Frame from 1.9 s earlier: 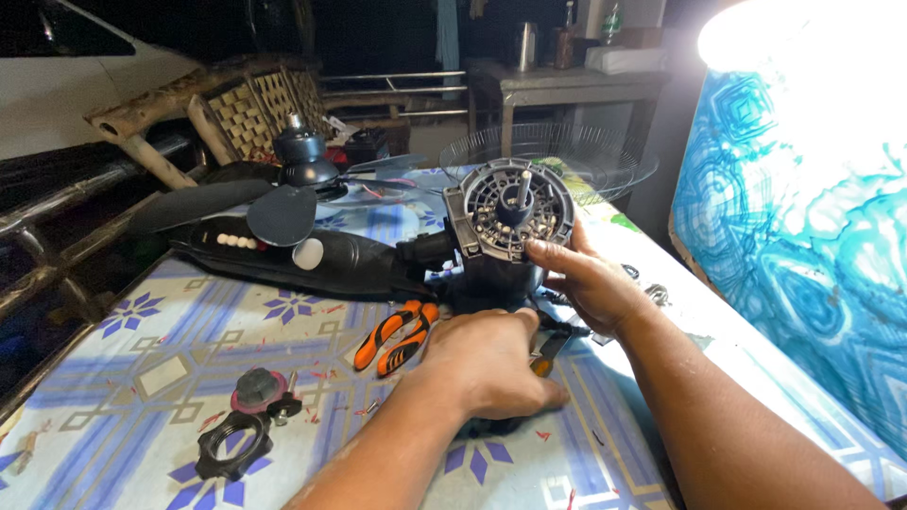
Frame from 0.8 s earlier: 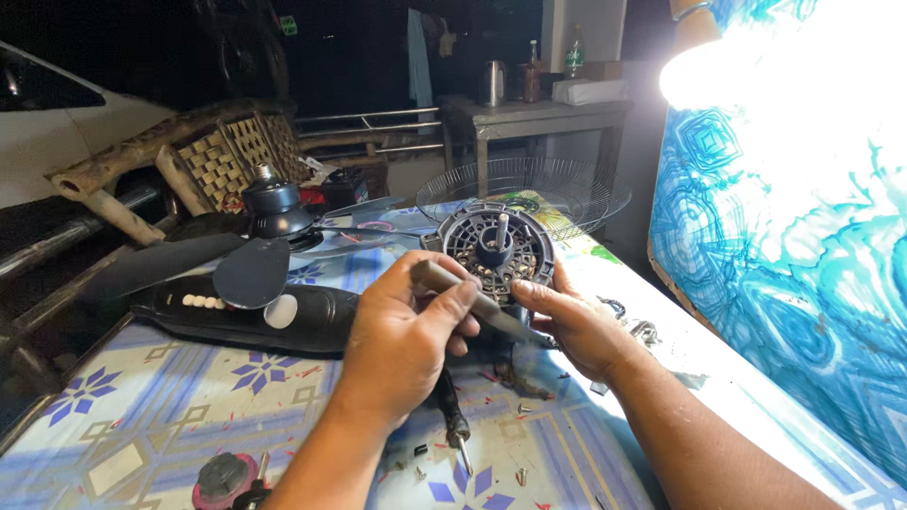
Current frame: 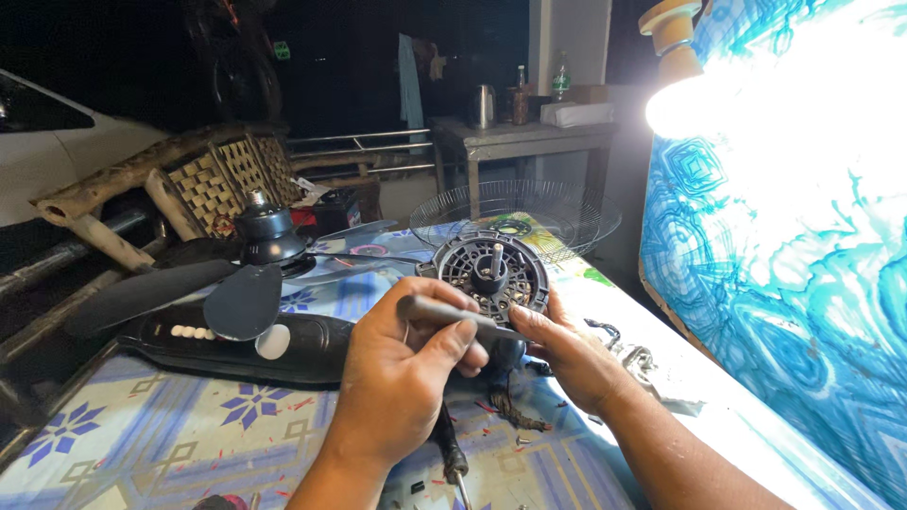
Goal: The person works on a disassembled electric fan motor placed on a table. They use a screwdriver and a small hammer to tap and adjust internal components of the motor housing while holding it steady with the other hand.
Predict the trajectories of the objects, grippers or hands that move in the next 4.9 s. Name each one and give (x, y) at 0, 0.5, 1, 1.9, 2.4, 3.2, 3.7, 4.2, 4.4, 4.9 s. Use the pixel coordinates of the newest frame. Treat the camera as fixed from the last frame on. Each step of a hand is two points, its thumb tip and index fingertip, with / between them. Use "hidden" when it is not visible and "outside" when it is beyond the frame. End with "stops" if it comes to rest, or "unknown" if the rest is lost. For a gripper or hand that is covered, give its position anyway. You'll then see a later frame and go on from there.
knife-like tool with gray and orange handle: (461, 317) (449, 319) (454, 331) (431, 324) (386, 325) (390, 330) (399, 351) (405, 319) (419, 318) (422, 309)
left hand: (468, 323)/(467, 311) (453, 320)/(445, 307) (469, 337)/(468, 329) (449, 336)/(453, 310) (399, 342)/(412, 324) (416, 352)/(426, 334) (434, 372)/(444, 353) (449, 338)/(451, 319) (468, 338)/(465, 312) (466, 320)/(478, 307)
right hand: (519, 309)/(532, 283) (498, 358)/(524, 290) (523, 330)/(510, 289) (526, 297)/(525, 282) (533, 291)/(528, 278) (529, 288)/(514, 279) (529, 287)/(511, 278) (524, 289)/(508, 280) (527, 288)/(508, 283) (523, 291)/(532, 290)

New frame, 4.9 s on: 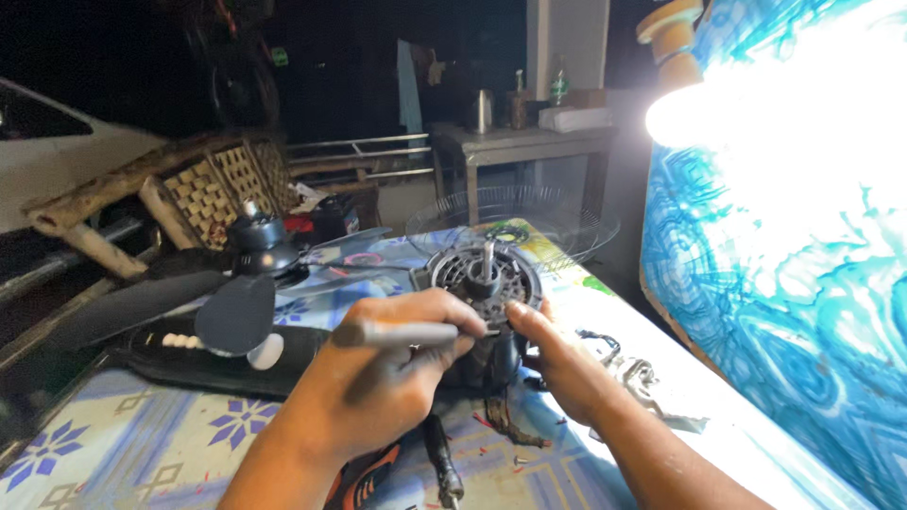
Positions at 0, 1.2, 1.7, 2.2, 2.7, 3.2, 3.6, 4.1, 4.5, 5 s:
knife-like tool with gray and orange handle: (414, 334) (434, 395) (407, 294) (397, 368) (422, 387) (430, 407) (424, 409) (406, 398) (409, 377) (412, 412)
left hand: (461, 345)/(474, 332) (456, 396)/(490, 363) (457, 325)/(460, 325) (452, 373)/(466, 355) (447, 385)/(477, 357) (451, 421)/(483, 361) (451, 405)/(480, 364) (437, 390)/(464, 369) (452, 378)/(462, 361) (448, 396)/(470, 370)
right hand: (522, 307)/(531, 302) (517, 310)/(516, 291) (519, 314)/(511, 301) (518, 306)/(519, 299) (519, 306)/(507, 290) (521, 304)/(512, 290) (522, 304)/(512, 294) stops

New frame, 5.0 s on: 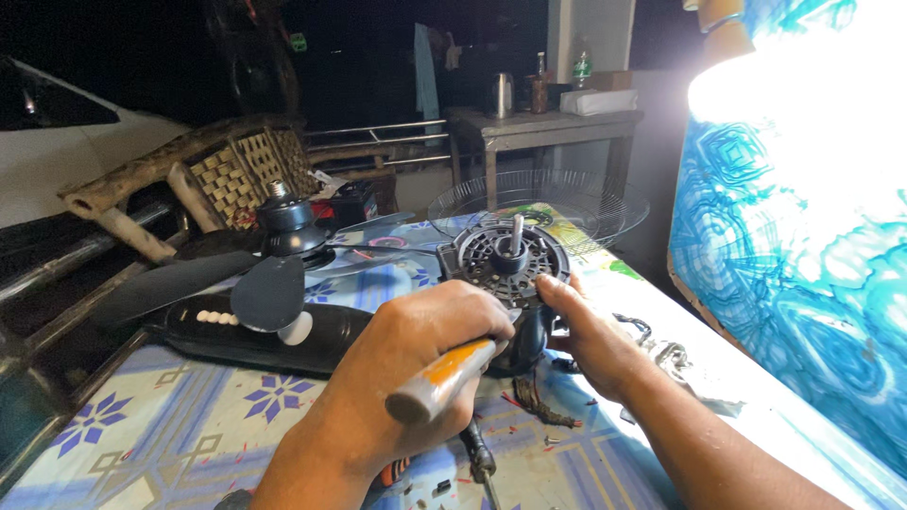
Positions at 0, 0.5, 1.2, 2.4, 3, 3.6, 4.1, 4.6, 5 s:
black fan motor housing with attached stand: (507, 275) (508, 273) (535, 274) (511, 288) stops
knife-like tool with gray and orange handle: (452, 371) (479, 389) (498, 245) (429, 235) (439, 289) (440, 287) (450, 296) (425, 299) (436, 230)
left hand: (486, 358)/(510, 331) (490, 390)/(512, 341) (493, 292)/(520, 282) (481, 267)/(471, 264) (445, 270)/(456, 254) (452, 262)/(457, 243) (448, 284)/(441, 236) (439, 276)/(426, 229) (429, 274)/(436, 251)
right hand: (552, 281)/(536, 277) (550, 281)/(536, 277) (549, 289)/(549, 275) (534, 289)/(539, 254) (538, 290)/(536, 259) (528, 310)/(543, 263) (534, 307)/(547, 255) (541, 317)/(549, 261) (552, 303)/(543, 275)

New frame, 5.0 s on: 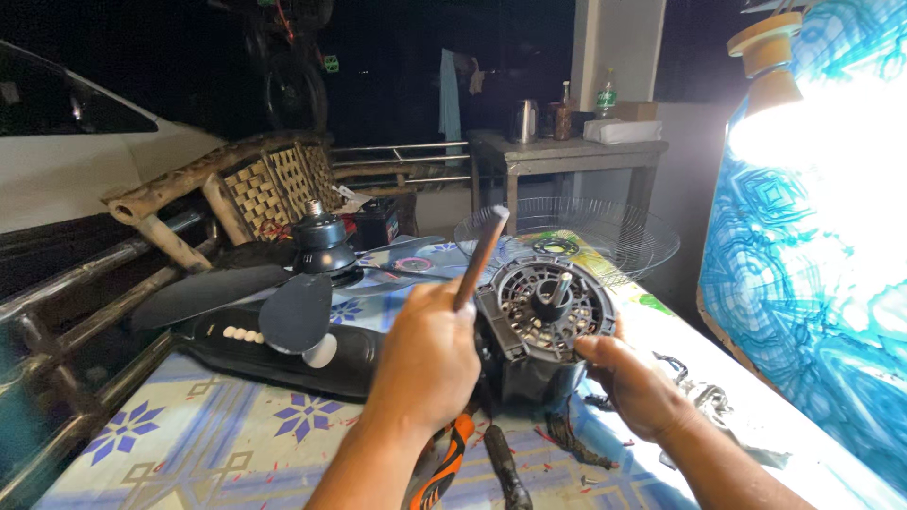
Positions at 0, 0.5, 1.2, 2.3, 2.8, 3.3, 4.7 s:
black fan motor housing with attached stand: (540, 322) (546, 315) (556, 317) (559, 312) (558, 321) (556, 322) (555, 334)
knife-like tool with gray and orange handle: (478, 265) (491, 276) (501, 287) (501, 292) (493, 285) (492, 286) (489, 292)
left hand: (468, 309)/(475, 285) (500, 341)/(492, 301) (511, 361)/(491, 295) (532, 336)/(509, 296) (522, 330)/(510, 309) (519, 333)/(513, 307) (502, 337)/(504, 308)
right hand: (585, 342)/(573, 311) (597, 330)/(605, 266) (550, 368)/(592, 271) (551, 346)/(599, 262) (583, 324)/(587, 282) (606, 296)/(577, 292) (612, 302)/(578, 299)

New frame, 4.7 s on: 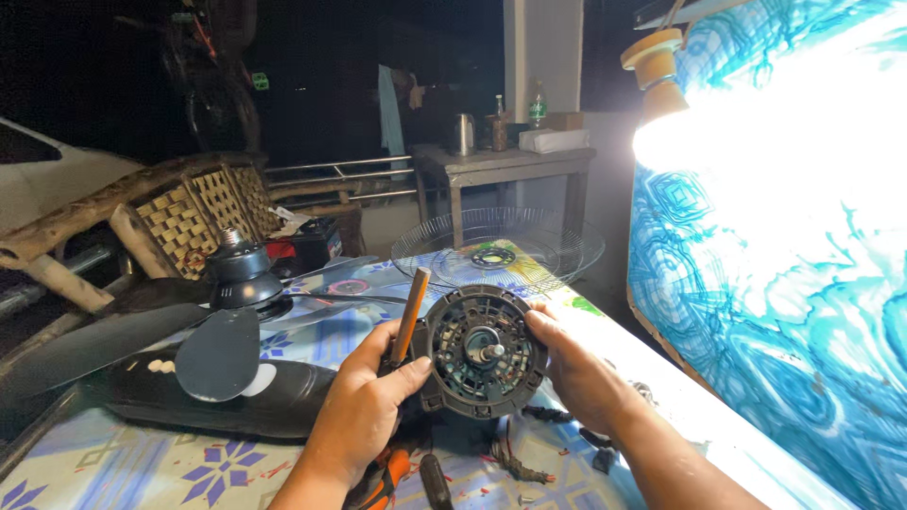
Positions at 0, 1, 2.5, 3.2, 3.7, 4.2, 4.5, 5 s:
black fan motor housing with attached stand: (479, 351) (481, 372) (493, 405) (492, 410) (491, 415) (494, 407) stops
knife-like tool with gray and orange handle: (410, 316) (407, 327) (418, 329) (424, 327) (428, 336) (429, 330) (430, 331) (421, 326)
left hand: (424, 361)/(427, 330) (426, 383)/(430, 345) (450, 355)/(434, 365) (453, 356)/(435, 358) (446, 370)/(438, 356) (427, 375)/(441, 360) (436, 373)/(441, 361) (438, 370)/(439, 352)
right hand: (531, 315)/(503, 313) (528, 327)/(502, 327) (509, 339)/(499, 334) (506, 354)/(492, 335) (510, 359)/(494, 335) (517, 343)/(495, 328) stops

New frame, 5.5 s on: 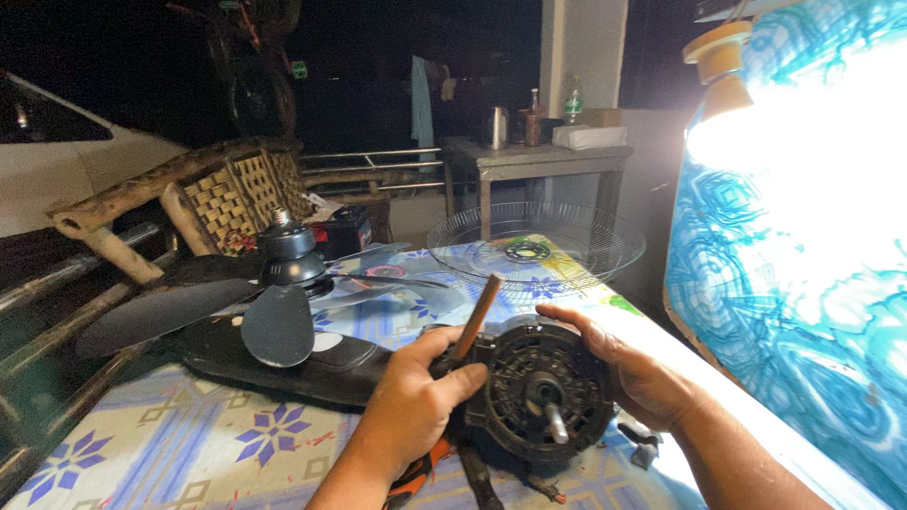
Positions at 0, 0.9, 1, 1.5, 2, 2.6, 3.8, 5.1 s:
black fan motor housing with attached stand: (539, 388) (527, 374) (529, 372) (528, 371) (533, 366) (538, 370) (530, 361) (528, 353)
knife-like tool with gray and orange handle: (475, 322) (456, 318) (457, 315) (458, 312) (462, 311) (509, 321) (561, 360) (564, 350)
left hand: (481, 375)/(489, 348) (477, 354)/(474, 338) (478, 351)/(473, 339) (477, 348)/(480, 343) (478, 344)/(474, 339) (509, 360)/(495, 381) (530, 393)/(541, 362) (539, 382)/(543, 355)
right hand: (593, 325)/(543, 313) (570, 350)/(538, 312) (571, 344)/(537, 319) (599, 338)/(552, 310) (608, 338)/(561, 332) (600, 344)/(553, 329) (592, 334)/(564, 322) (592, 334)/(558, 334)

